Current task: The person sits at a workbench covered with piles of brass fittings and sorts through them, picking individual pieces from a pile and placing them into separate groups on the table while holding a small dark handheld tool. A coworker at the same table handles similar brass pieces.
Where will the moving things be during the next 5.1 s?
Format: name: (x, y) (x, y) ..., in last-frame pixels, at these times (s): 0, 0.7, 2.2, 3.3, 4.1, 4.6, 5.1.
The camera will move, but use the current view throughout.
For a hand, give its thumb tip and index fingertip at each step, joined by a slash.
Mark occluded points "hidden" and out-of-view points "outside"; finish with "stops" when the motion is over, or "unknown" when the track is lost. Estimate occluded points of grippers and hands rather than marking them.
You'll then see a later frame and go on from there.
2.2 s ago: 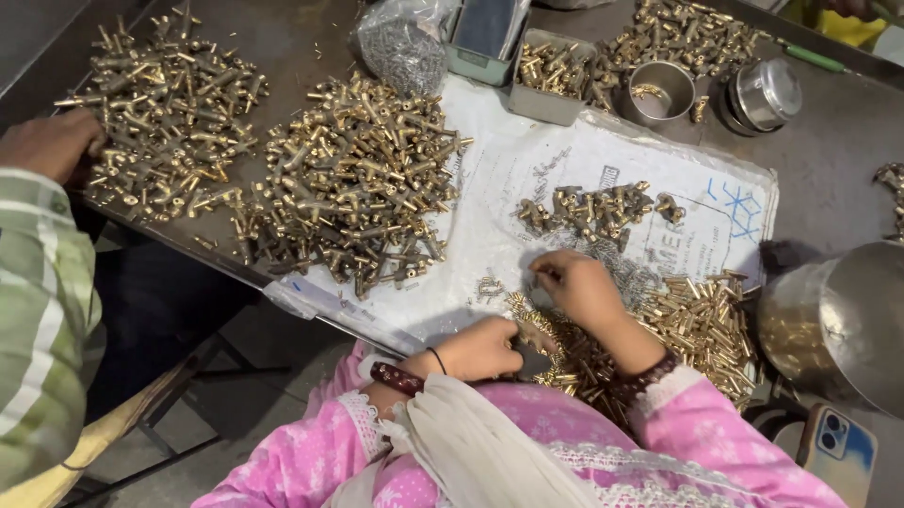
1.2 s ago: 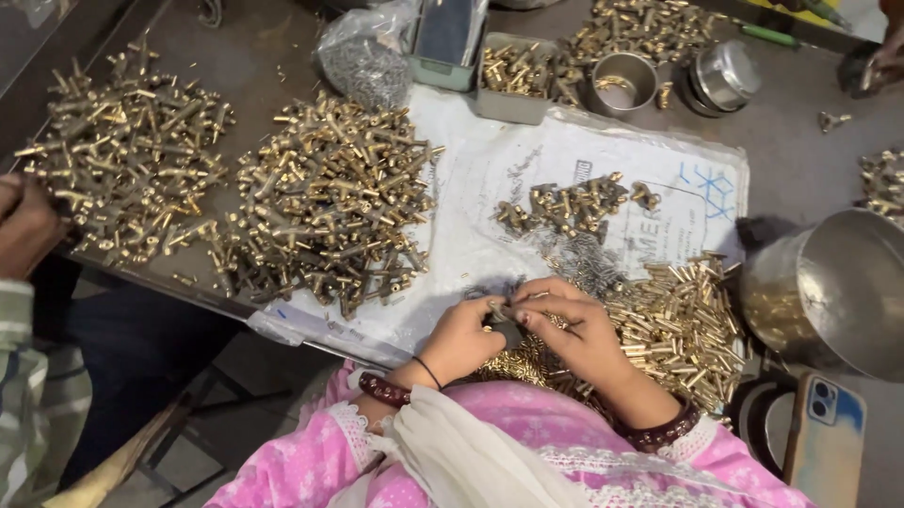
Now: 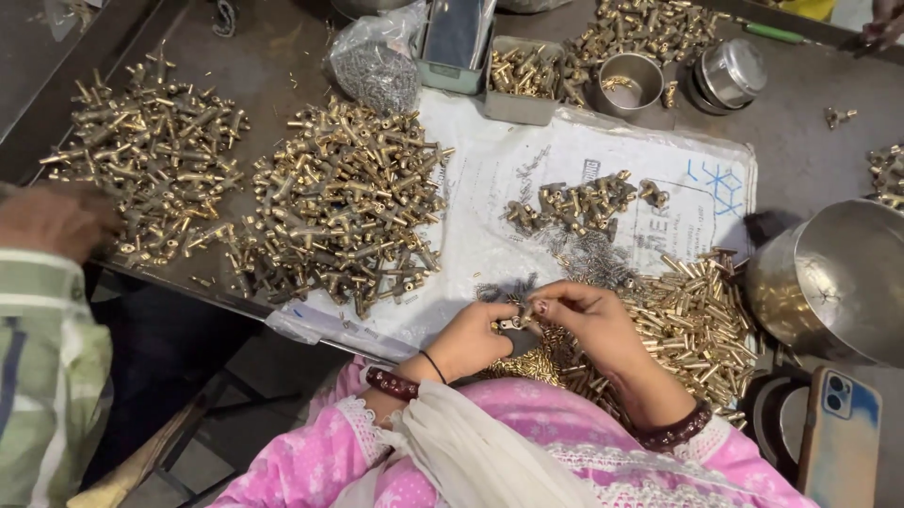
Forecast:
small dark flat tool: (520, 340) (519, 331) (495, 297) (554, 334) (516, 316) (530, 319) (525, 309)
handful of brass fittings: (511, 323) (502, 360) (489, 337) hidden (514, 297) (524, 298) (516, 291)
left hand: (518, 343)/(533, 328) (518, 335)/(527, 351) (492, 299)/(510, 311) (551, 334)/(572, 311) (510, 316)/(521, 275) (527, 318)/(534, 294) (526, 311)/(529, 283)
right hand: (544, 308)/(532, 301) (495, 277)/(487, 268) (515, 326)/(520, 313) (624, 286)/(629, 269) (654, 258)/(655, 250) (562, 294)/(555, 284) (596, 255)/(601, 234)

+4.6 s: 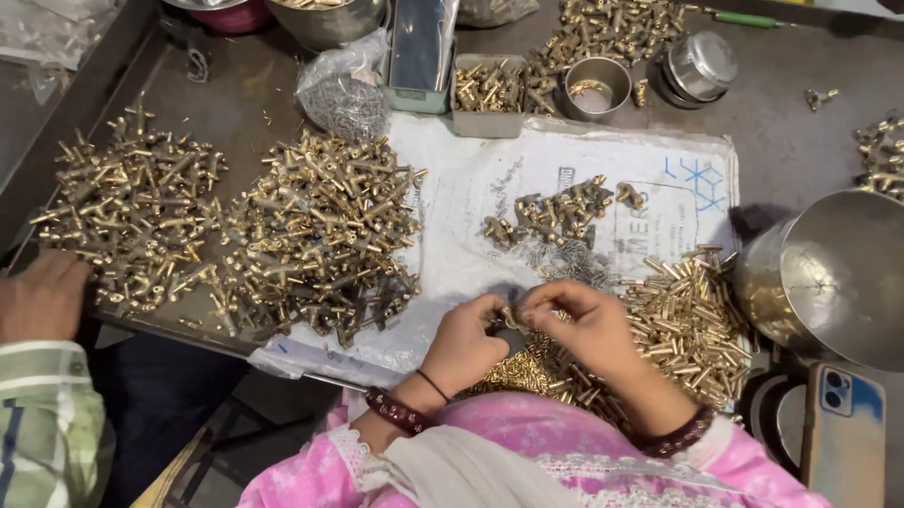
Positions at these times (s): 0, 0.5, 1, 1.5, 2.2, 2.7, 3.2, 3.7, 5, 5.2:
small dark flat tool: (510, 340) (504, 330) (508, 341) (508, 342) (485, 301) (472, 296) (488, 302) (484, 300) (481, 336) (485, 338)
handful of brass fittings: (503, 319) (494, 312) (499, 326) (505, 322) (485, 333) (479, 326) (490, 337) (482, 341) (476, 321) (479, 323)
left hand: (507, 340)/(513, 314) (506, 333)/(507, 304) (506, 343)/(522, 328) (500, 346)/(521, 325) (488, 310)/(506, 332) (474, 299)/(494, 328) (486, 308)/(505, 318) (482, 311)/(483, 335) (477, 336)/(482, 319) (480, 341)/(485, 321)
right hand: (539, 313)/(531, 304) (575, 269)/(579, 245) (677, 242)/(682, 239) (526, 303)/(517, 291) (545, 307)/(543, 300) (535, 313)/(541, 304) (507, 331)/(509, 318) (671, 213)/(682, 191) (518, 306)/(511, 290) (538, 318)/(531, 304)

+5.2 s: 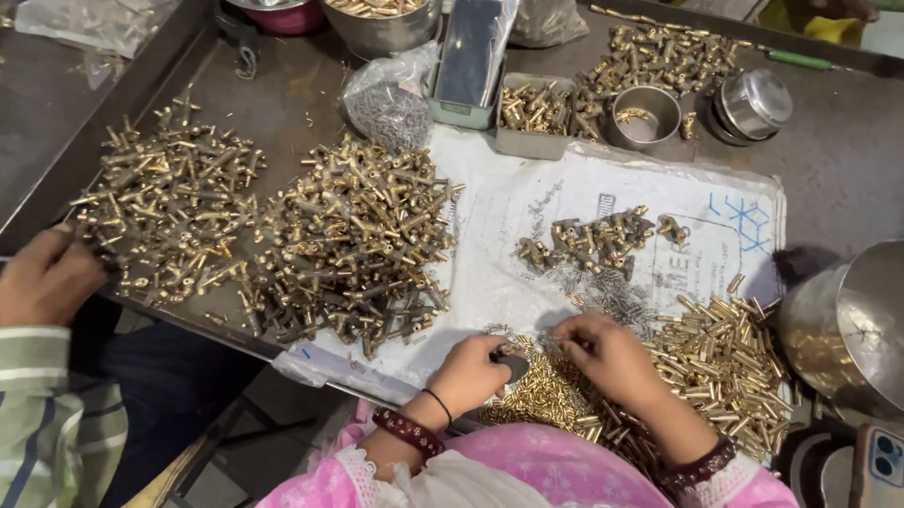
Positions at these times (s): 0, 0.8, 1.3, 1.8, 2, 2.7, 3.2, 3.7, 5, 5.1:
small dark flat tool: (511, 367) (546, 379) (542, 377) (547, 365) (550, 357) (539, 343) (501, 318) (498, 317) (395, 230) (456, 260)
handful of brass fittings: (506, 350) (543, 358) (541, 358) (541, 346) (541, 340) (525, 376) (507, 358) (506, 351) hidden hidden
left hand: (506, 370)/(512, 349) (551, 373)/(556, 345) (540, 377)/(542, 358) (545, 364)/(563, 346) (546, 364)/(567, 350) (545, 344)/(554, 361) (505, 325)/(527, 354) (503, 316)/(523, 343) (394, 230)/(369, 201) (446, 267)/(440, 235)
right hand: (568, 352)/(561, 336) (602, 347)/(585, 333) (566, 363)/(569, 346) (671, 304)/(673, 295) (630, 309)/(622, 288) (567, 344)/(562, 324) (565, 338)/(561, 329) (554, 344)/(550, 334) (572, 351)/(570, 342) (607, 302)/(605, 292)

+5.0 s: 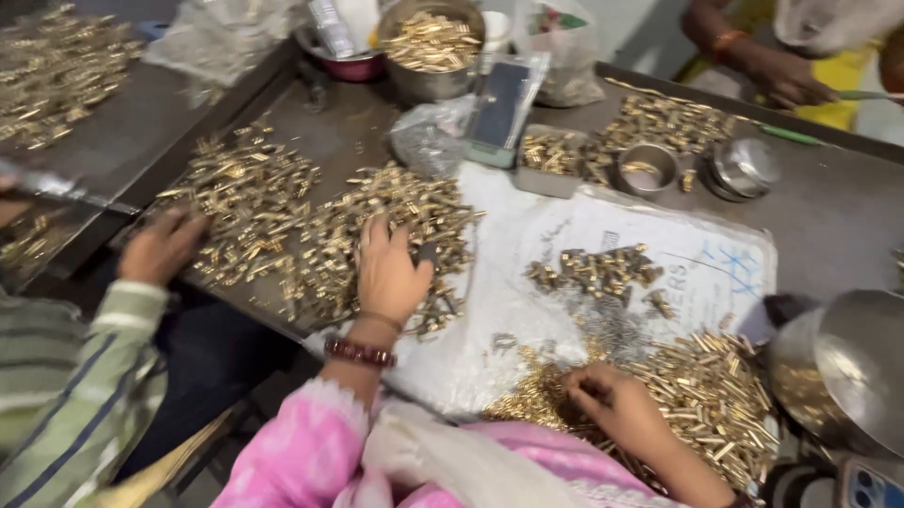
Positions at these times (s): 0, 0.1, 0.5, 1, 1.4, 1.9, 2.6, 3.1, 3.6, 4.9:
small dark flat tool: (425, 257) (476, 289) (540, 361) (505, 344) (490, 344) (468, 353) (566, 390) (578, 386) (563, 362) (578, 388)
handful of brass fittings: hidden hidden hidden (500, 324) (482, 319) (468, 323) (572, 364) (578, 366) (558, 343) (574, 363)
left hand: (424, 256)/(405, 230) (466, 294)/(464, 265) (537, 364)/(550, 353) (500, 346)/(512, 319) (481, 350)/(488, 309) (467, 360)/(468, 300) (552, 387)/(584, 339) (570, 387)/(592, 360) (553, 370)/(568, 344) (564, 390)/(589, 369)
right hand: (578, 388)/(577, 380) (616, 346)/(614, 337) (662, 318)/(661, 306) (570, 355)/(562, 345) (542, 355)/(530, 344) (502, 370)/(501, 354) (601, 385)/(600, 365) (642, 368)/(639, 347) (715, 326)/(730, 327) (602, 364)/(595, 350)

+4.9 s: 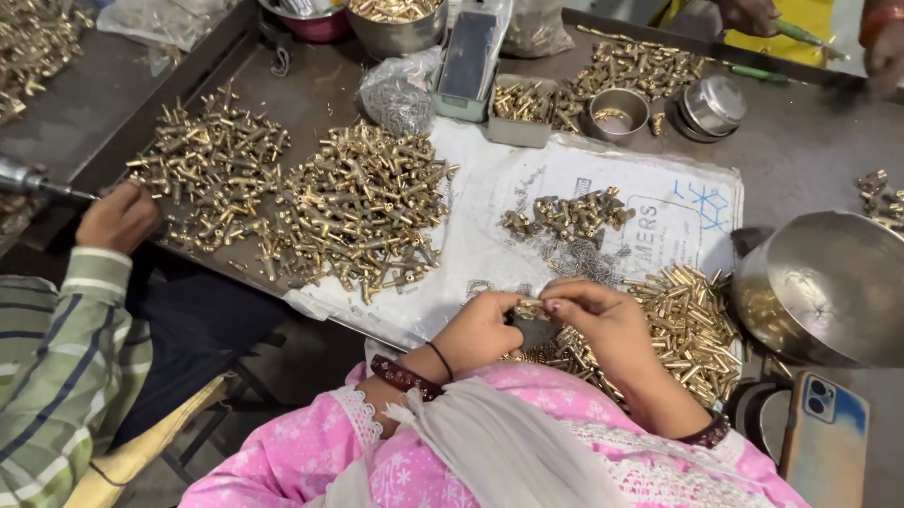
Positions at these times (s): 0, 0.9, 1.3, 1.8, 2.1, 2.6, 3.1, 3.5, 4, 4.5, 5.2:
small dark flat tool: (533, 333) (520, 308) (511, 299) (481, 274) (470, 258) (471, 259) (481, 274) (499, 283) (491, 282) (494, 321) (486, 317)
handful of brass fittings: (528, 309) (513, 325) (505, 332) (484, 301) (476, 287) (478, 291) (486, 305) (489, 320) (489, 308) (488, 303) (478, 302)
brass valve fitting: hidden hidden hidden (591, 242) (608, 267) (608, 267) (608, 267) (608, 267) (630, 278) hidden hidden
left hand: (519, 336)/(544, 314) (516, 323)/(521, 324) (516, 298)/(525, 328) (489, 283)/(505, 296) (475, 258)/(492, 288) (476, 251)/(494, 294) (486, 263)/(500, 297) (497, 281)/(510, 305) (496, 277)/(507, 305) (492, 321)/(502, 301) (477, 318)/(483, 287)
right hand: (555, 307)/(548, 295) (537, 297)/(519, 259) (521, 318)/(516, 282) (572, 254)/(578, 222) (558, 293)/(556, 283) (558, 297)/(560, 290) (505, 295)/(505, 283) (510, 305)/(510, 293) (624, 289)/(629, 266) (524, 281)/(520, 261) (520, 307)/(520, 295)

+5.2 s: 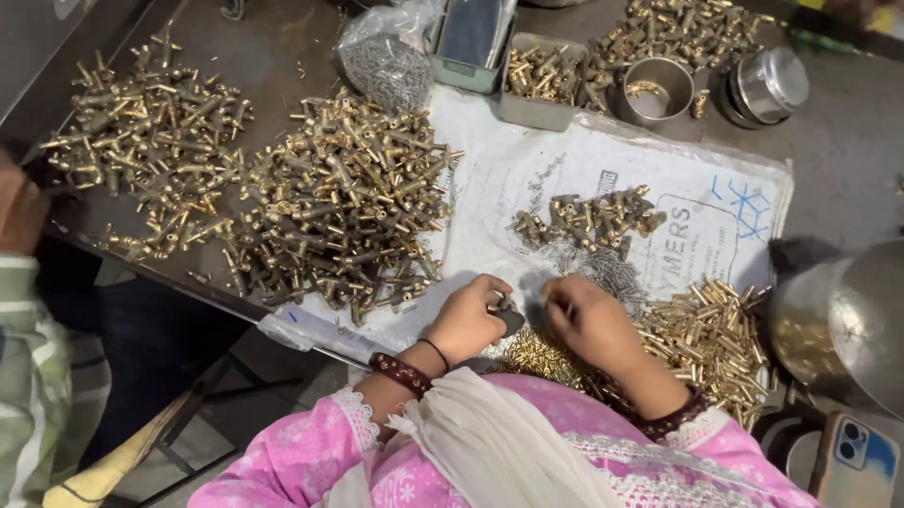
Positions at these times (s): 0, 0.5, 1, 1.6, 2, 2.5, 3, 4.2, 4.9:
small dark flat tool: (507, 322) (532, 337) (525, 330) (521, 318) (540, 343) (539, 346) (513, 290) (517, 291) (527, 321)
handful of brass fittings: (499, 305) (527, 321) (525, 314) (518, 301) (536, 325) (535, 326) (503, 323) (511, 330) (525, 343)
left hand: (498, 324)/(503, 287) (526, 342)/(546, 319) (522, 333)/(537, 318) (514, 319)/(531, 307) (533, 347)/(561, 338) (524, 350)/(554, 341) (519, 292)/(528, 318) (515, 299)/(533, 317) (530, 321)/(546, 338)
right hand: (547, 315)/(547, 300) (557, 324)/(555, 314) (701, 266)/(702, 254) (587, 291)/(581, 280) (555, 314)/(550, 309) (555, 315)/(553, 307) (556, 323)/(555, 312) (539, 322)/(545, 311) (640, 284)/(640, 259)

